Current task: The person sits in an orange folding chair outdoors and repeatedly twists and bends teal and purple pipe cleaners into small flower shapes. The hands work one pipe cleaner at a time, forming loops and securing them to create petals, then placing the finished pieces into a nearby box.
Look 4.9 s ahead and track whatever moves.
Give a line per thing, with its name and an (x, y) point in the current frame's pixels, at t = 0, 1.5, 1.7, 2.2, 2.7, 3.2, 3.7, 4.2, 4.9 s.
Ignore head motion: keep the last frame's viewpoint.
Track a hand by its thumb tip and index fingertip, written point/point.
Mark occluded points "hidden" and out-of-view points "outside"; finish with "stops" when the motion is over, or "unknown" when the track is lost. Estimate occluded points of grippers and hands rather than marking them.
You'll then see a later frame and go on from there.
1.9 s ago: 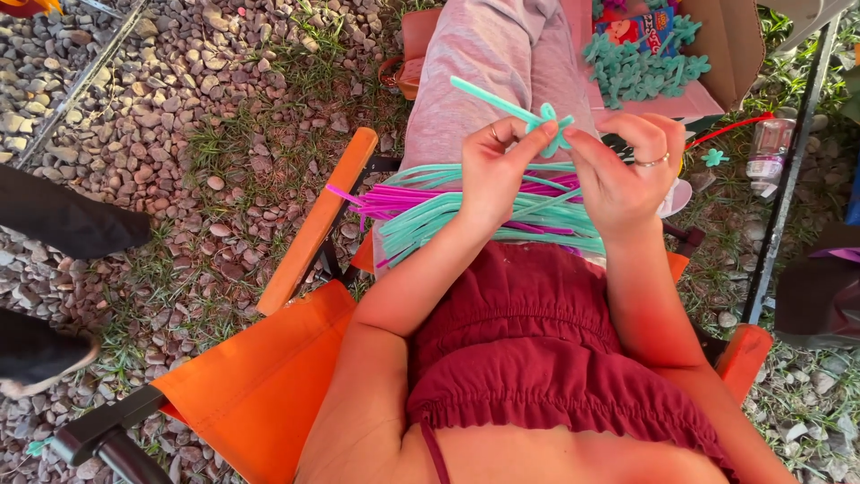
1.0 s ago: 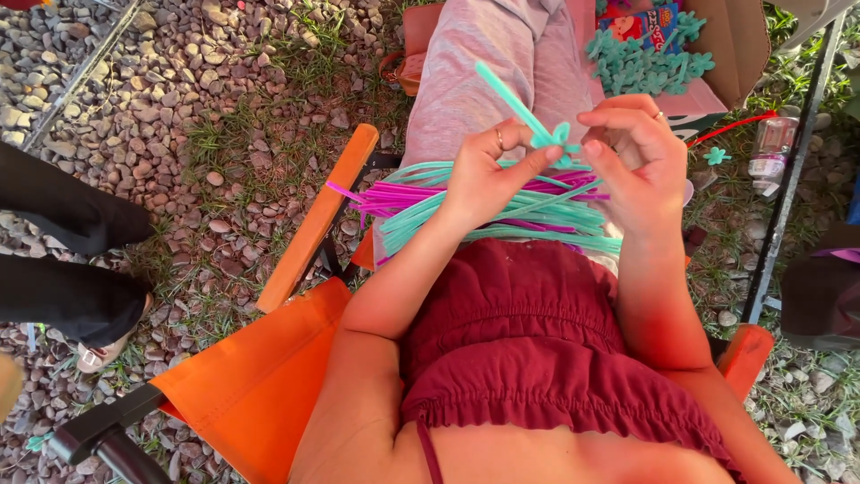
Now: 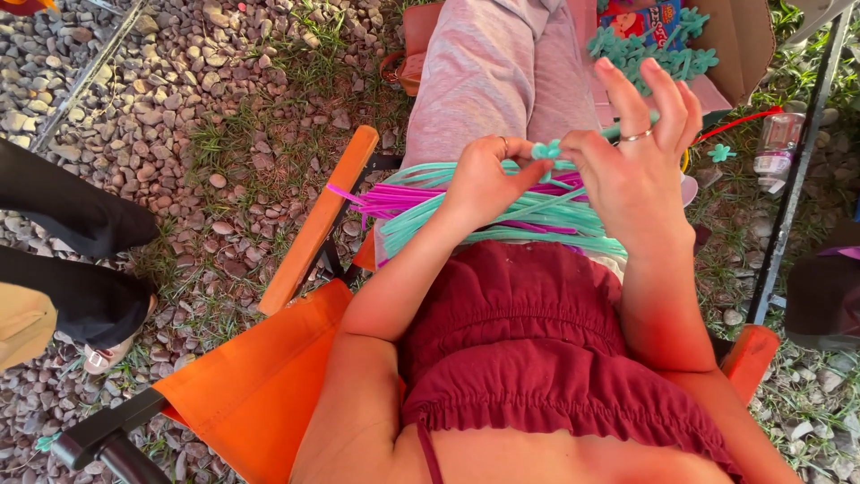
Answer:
teal pipe cleaner flower: (552, 152) (563, 167) (562, 161) (553, 127) (555, 124) (565, 182) (566, 195) (562, 204) (556, 204)
left hand: (549, 163)/(547, 161) (559, 182)/(563, 171) (556, 172)/(557, 163) (548, 139)/(550, 130) (553, 142)/(557, 126) (563, 188)/(561, 186) (559, 200)/(559, 198) (560, 210)/(548, 217) (557, 208)/(545, 204)
right hand: (559, 131)/(571, 147) (581, 128)/(588, 129) (583, 127)/(594, 131) (566, 137)/(560, 134) (558, 139)/(560, 140) (579, 172)/(583, 163) (581, 195)/(582, 184) (571, 190)/(570, 179) (566, 191)/(568, 189)

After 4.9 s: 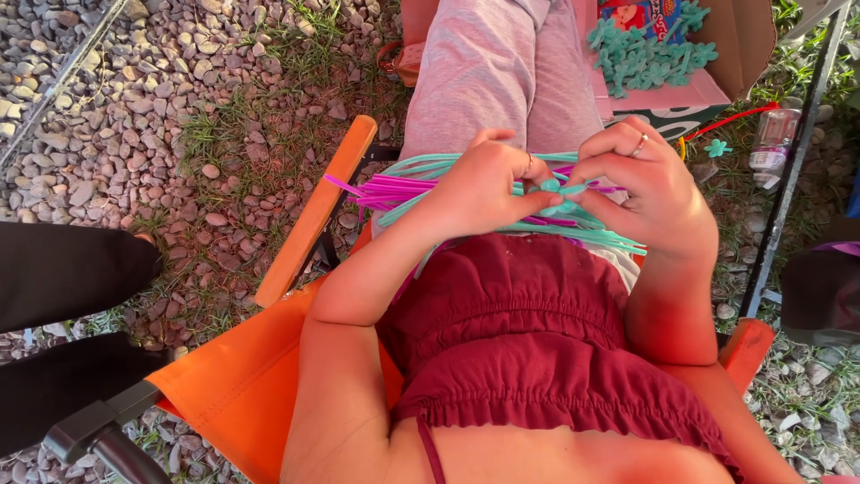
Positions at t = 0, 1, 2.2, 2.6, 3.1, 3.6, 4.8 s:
teal pipe cleaner flower: (559, 198) (552, 212) (565, 115) (562, 125) (557, 146) (554, 169) (530, 176)
left hand: (560, 202)/(547, 198) (556, 219)/(538, 225) (565, 124)/(562, 119) (563, 137)/(555, 99) (559, 153)/(564, 119) (555, 176)/(555, 163) (535, 187)/(540, 173)
right hand: (569, 184)/(572, 182) (572, 201)/(566, 196) (561, 147)/(583, 112) (563, 150)/(579, 121) (571, 149)/(573, 137) (573, 161)/(591, 144) (540, 161)/(547, 154)

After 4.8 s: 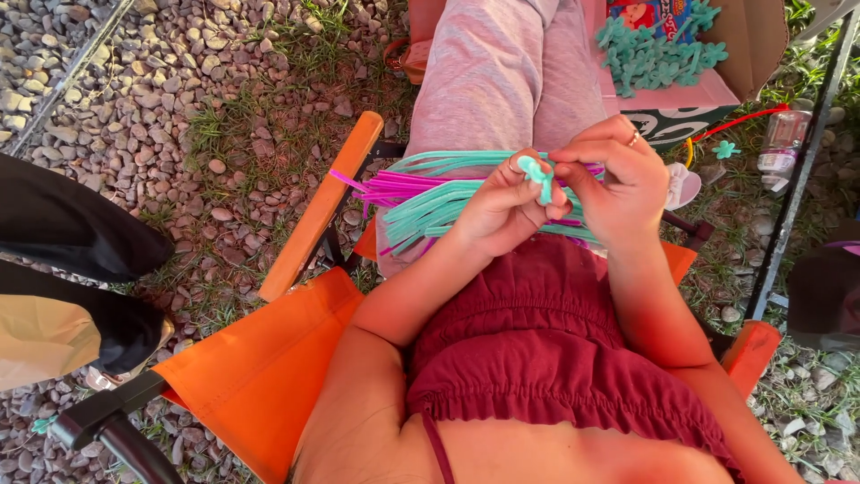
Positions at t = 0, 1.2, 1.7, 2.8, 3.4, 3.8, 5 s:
teal pipe cleaner flower: (539, 176) (551, 206) (555, 176) (556, 189) (578, 177) (552, 171) (565, 163)
left hand: (543, 187)/(549, 173) (527, 183)/(541, 177) (547, 191)/(550, 189) (547, 189)/(552, 185) (554, 190)/(556, 155) (555, 183)/(551, 159) (513, 148)/(553, 150)
right hand: (549, 161)/(556, 154) (557, 198)/(570, 171) (561, 195)/(570, 187) (565, 219)/(569, 190) (599, 160)/(607, 169) (564, 174)/(573, 175) (585, 155)/(586, 142)

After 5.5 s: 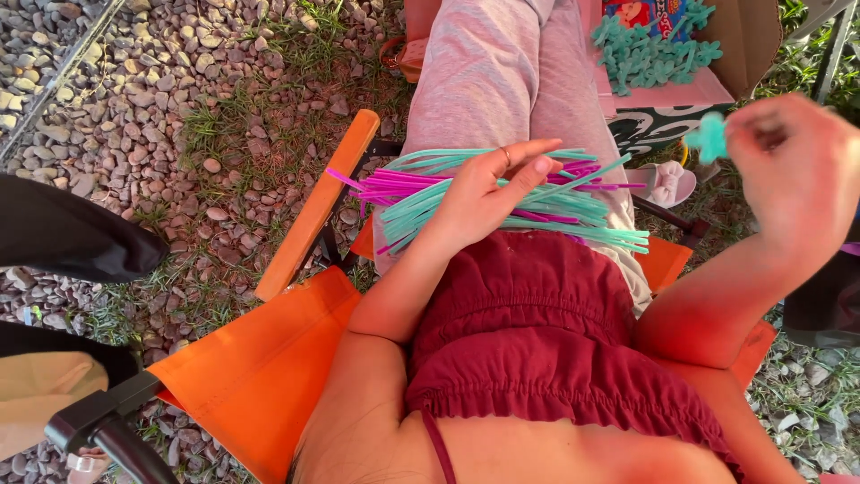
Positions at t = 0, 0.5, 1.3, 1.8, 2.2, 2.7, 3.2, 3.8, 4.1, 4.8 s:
teal pipe cleaner: hidden hidden (606, 123) (558, 147) (554, 158) (547, 161) (574, 167) (575, 169) (572, 174) (550, 175)
left hand: (544, 165)/(561, 144) (563, 183)/(571, 166) (545, 156)/(549, 141) (538, 167)/(537, 147) (537, 161)/(543, 152) (532, 159)/(532, 142) (549, 169)/(555, 158) (554, 176)/(569, 164) (564, 190)/(560, 167) (542, 191)/(536, 196)
right hand: (743, 130)/(731, 122) (698, 110)/(700, 85) (677, 98)/(674, 91) (579, 129)/(581, 135) (570, 174)/(572, 173) (561, 184)/(561, 179) (579, 181)/(584, 171) (573, 180)/(581, 171) (569, 185)/(579, 176) (565, 179)/(572, 167)

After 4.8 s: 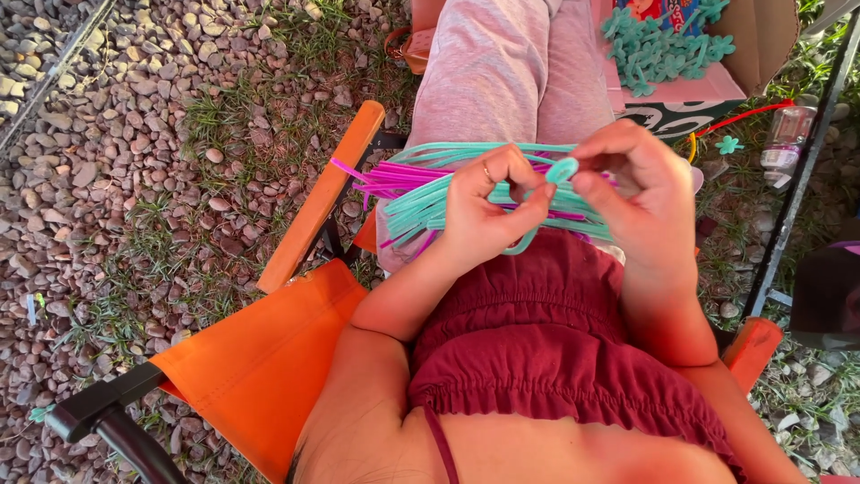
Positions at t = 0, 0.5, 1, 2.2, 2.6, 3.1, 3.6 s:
teal pipe cleaner: (559, 175) (575, 182) (581, 197) (578, 179) (595, 212) (571, 164) (569, 180)
left hand: (550, 191)/(544, 196) (562, 182)/(554, 202) (571, 206)/(570, 201) (568, 191)/(576, 180) (585, 217)/(581, 220) (565, 180)/(565, 175) (565, 202)/(564, 189)
right hand: (574, 179)/(581, 167) (575, 169)/(590, 182) (584, 182)/(594, 187) (599, 192)/(600, 178) (585, 197)/(599, 200) (577, 191)/(578, 183) (597, 205)/(590, 197)

